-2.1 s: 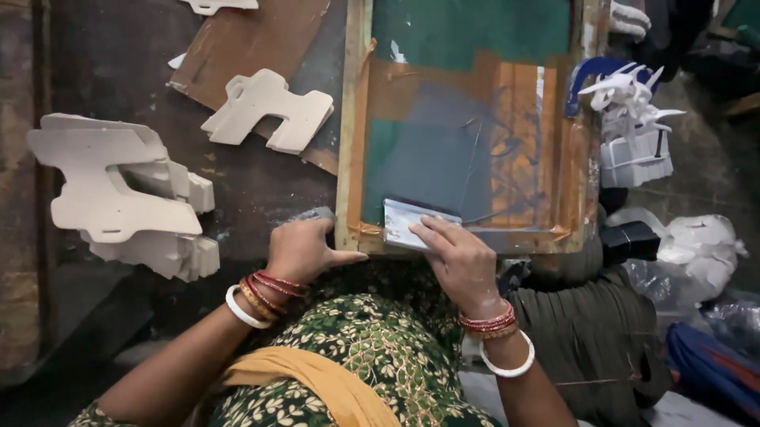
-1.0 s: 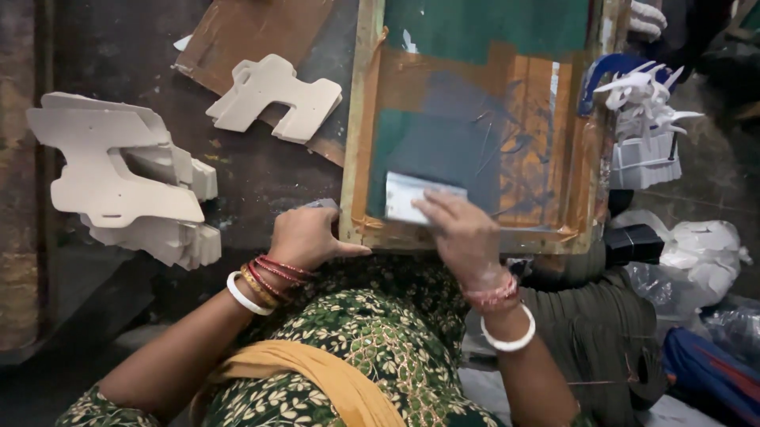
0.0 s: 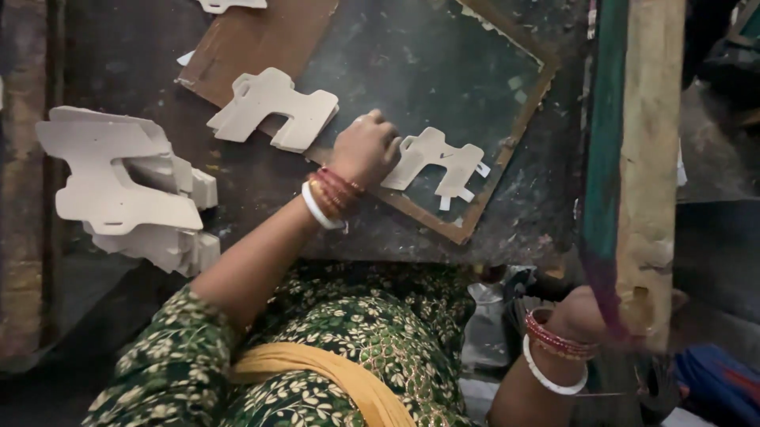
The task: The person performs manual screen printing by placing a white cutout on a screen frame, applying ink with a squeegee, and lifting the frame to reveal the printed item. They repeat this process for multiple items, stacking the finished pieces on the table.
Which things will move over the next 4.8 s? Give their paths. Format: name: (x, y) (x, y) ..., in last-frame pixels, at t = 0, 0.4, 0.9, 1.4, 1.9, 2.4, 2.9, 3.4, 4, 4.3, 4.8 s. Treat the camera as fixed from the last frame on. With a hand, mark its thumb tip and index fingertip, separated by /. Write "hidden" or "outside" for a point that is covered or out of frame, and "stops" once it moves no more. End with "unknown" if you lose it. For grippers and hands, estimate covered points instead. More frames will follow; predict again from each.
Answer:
wooden screen printing frame: (635, 160) (663, 166) (669, 149) (649, 177) (644, 182) (638, 180) (503, 132) (484, 126) (478, 124) stops
small flat squeegee: hidden hidden hidden hidden hidden hidden (473, 206) (515, 186) (441, 152) (450, 128) (416, 228)
white H-shaped cutout: (435, 158) (224, 43) outside stops
white H-shaped cutout: (274, 101) (274, 101) (287, 116) (444, 145) (455, 144) (448, 157) hidden hidden hidden hidden hidden
left hand: (400, 141)/(395, 142) (255, 30)/(259, 30) (327, 143)/(321, 143) (455, 188)/(475, 168) (463, 196)/(476, 177) (453, 219)/(466, 194) (380, 217)/(393, 211) (369, 259)/(347, 233) (368, 262)/(333, 237) stops
right hand: (639, 276)/(676, 304) (668, 300)/(692, 301) (649, 289)/(684, 320) (660, 281)/(689, 315) (656, 280)/(693, 312) (656, 283)/(687, 308) (500, 222)/(492, 209) (540, 193)/(531, 181) (454, 165)/(450, 150) (458, 150)/(444, 126) (427, 249)/(410, 226)

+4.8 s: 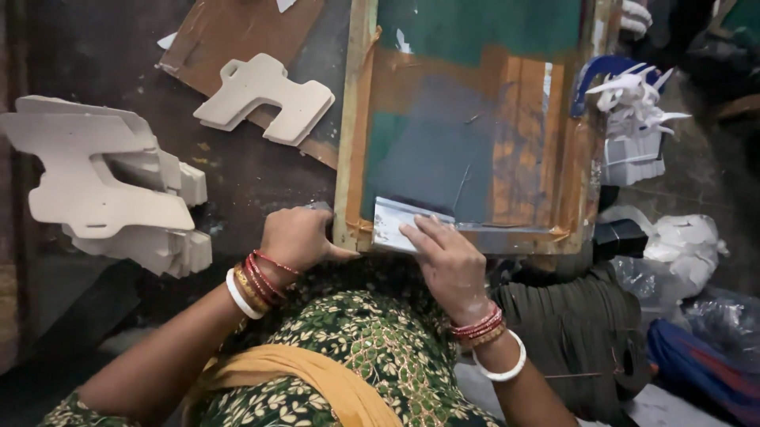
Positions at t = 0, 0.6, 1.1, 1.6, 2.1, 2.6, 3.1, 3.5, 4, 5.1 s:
wooden screen printing frame: (473, 116) (482, 109) (629, 148) (641, 150) (642, 141) (648, 122) (647, 118) (647, 139) (641, 160) (575, 139)
small flat squeegee: (411, 225) (431, 213) hidden hidden hidden hidden hidden hidden hidden hidden
white H-shaped cutout: hidden hidden (432, 144) (432, 147) (429, 145) outside stops
white H-shaped cutout: (266, 89) (266, 89) (266, 89) (266, 89) (266, 89) (266, 89) (260, 94) (359, 141) (443, 146) (441, 148)
left hand: (356, 259)/(321, 235) (365, 260)/(337, 246) (380, 166)/(381, 163) (393, 130)/(388, 126) (397, 125)/(399, 123) (308, 92)/(294, 78) (288, 132)/(287, 129) (381, 181)/(385, 164) (451, 213)/(457, 190) (451, 251)/(462, 238)
right hand: (422, 247)/(405, 224) (426, 259)/(419, 237) (650, 275)/(673, 292) (636, 273)/(678, 289) (646, 285)/(675, 273) (645, 313)/(698, 295) (653, 301)/(698, 282) (643, 298)/(681, 284) (644, 269)/(686, 299) (605, 267)/(631, 268)

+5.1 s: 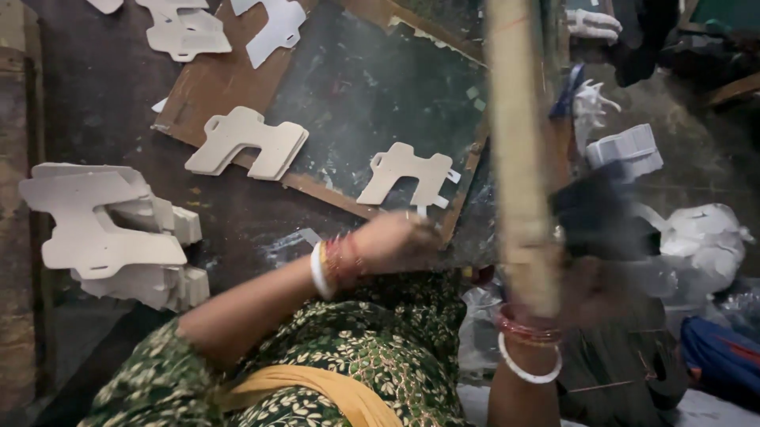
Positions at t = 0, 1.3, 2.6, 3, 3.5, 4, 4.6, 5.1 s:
wooden screen printing frame: (525, 142) (434, 133) (427, 129) (446, 131) (572, 165) (589, 149) (572, 133) (590, 146)
small flat squeegee: hidden (363, 182) (386, 237) (433, 232) hidden hidden hidden hidden
white H-shaped cutout: (406, 167) hidden hidden hidden (401, 167) (231, 40) (137, 59) (137, 59)
white H-shaped cutout: (247, 134) (247, 134) (247, 134) (247, 134) (247, 134) (247, 134) (231, 142) (344, 190)
left hand: (429, 261)/(438, 248) (342, 274)/(317, 256) (339, 275)/(304, 260) (361, 316)/(357, 283) (360, 164)/(362, 159) (208, 76)/(204, 73) (258, 172)/(255, 166) (372, 217)/(378, 200)
right hand: (575, 258)/(600, 255) (371, 205)/(380, 201) (398, 262)/(379, 234) (440, 248)/(439, 231) (593, 264)/(624, 283) (615, 291)/(645, 281) (613, 280)/(630, 245) (595, 275)/(649, 298)

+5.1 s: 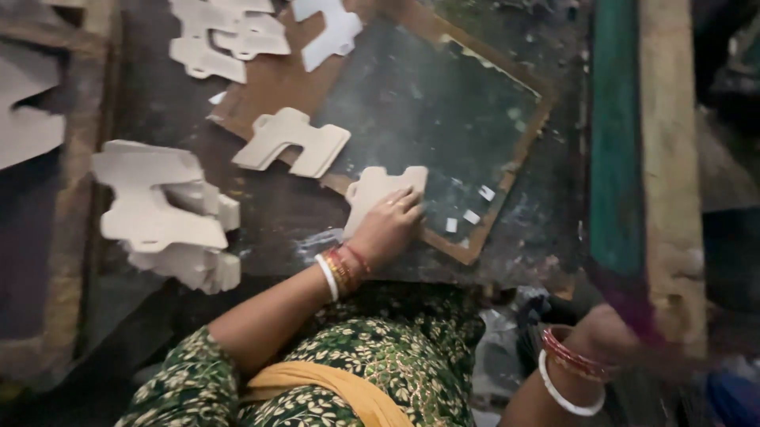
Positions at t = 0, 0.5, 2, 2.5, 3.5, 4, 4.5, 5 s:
wooden screen printing frame: (647, 172) (640, 185) (642, 180) (498, 138) (485, 133) (479, 136) (477, 134) (525, 137)
small flat squeegee: hidden hidden hidden (480, 208) (437, 191) (450, 169) (428, 236) hidden
white H-shaped cutout: (386, 192) (448, 169) (447, 173) hidden hidden hidden hidden (430, 167)
left hand: (412, 222)/(418, 205) (457, 215)/(475, 199) (457, 215)/(465, 207) (383, 246)/(390, 235) (382, 269)/(355, 246) (376, 275)/(342, 257) (377, 272)/(343, 255) (430, 327)/(440, 278)
right hand: (641, 302)/(700, 330) (672, 292)/(713, 318) (680, 300)/(726, 318) (501, 227)/(497, 212) (453, 205)/(448, 191) (463, 195)/(444, 168) (444, 263)/(423, 234) (517, 245)/(522, 228)

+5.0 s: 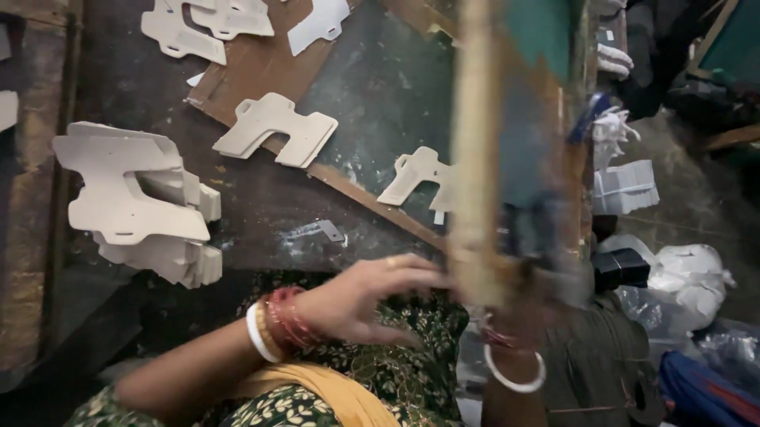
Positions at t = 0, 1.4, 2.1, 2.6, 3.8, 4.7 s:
wooden screen printing frame: (517, 142) (610, 153) (614, 162) (622, 184) (605, 183) (471, 134)
white H-shaped cutout: (275, 122) (275, 131) (331, 137) (378, 165) (436, 171) hidden
left hand: (422, 336)/(432, 285) (306, 161)/(300, 158) (354, 171)/(351, 166) (395, 205)/(408, 196) (440, 229)/(454, 210) (364, 271)/(324, 249)
right hand: (505, 250)/(511, 233) (633, 304)/(675, 310) (631, 291)/(667, 305) (638, 296)/(677, 310) (636, 299)/(672, 297) (423, 235)/(414, 215)

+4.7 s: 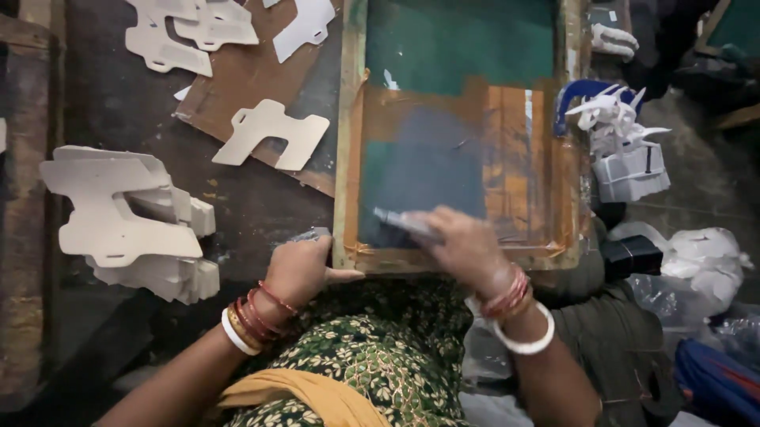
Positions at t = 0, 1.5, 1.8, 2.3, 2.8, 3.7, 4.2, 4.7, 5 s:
wooden screen printing frame: (461, 130) (548, 145) (578, 169) (604, 163) (603, 148) (604, 178) (578, 161) (461, 134) (464, 136)
small flat squeegee: (406, 224) hidden hidden hidden hidden hidden hidden (506, 206) (405, 232)
white H-shaped cutout: hidden (419, 169) (419, 171) (296, 54) hidden hidden hidden hidden hidden
white H-shaped cutout: (272, 127) (272, 127) (272, 127) (272, 127) (291, 148) (428, 172) (427, 171) hidden hidden
left hand: (360, 274)/(320, 254) (407, 318)/(426, 305) (390, 154)/(385, 157) (297, 81)/(296, 81) (326, 171)/(321, 165) (442, 232)/(455, 201) (438, 231)/(448, 213) (363, 283)/(333, 264) (362, 276)/(326, 258)
right hand: (416, 236)/(406, 216) (519, 247)/(530, 234) (583, 283)/(603, 279) (612, 279)/(651, 296) (611, 282)/(657, 289) (599, 271)/(630, 279) (561, 267)/(571, 258) (506, 219)/(505, 205) (420, 243)/(414, 228)

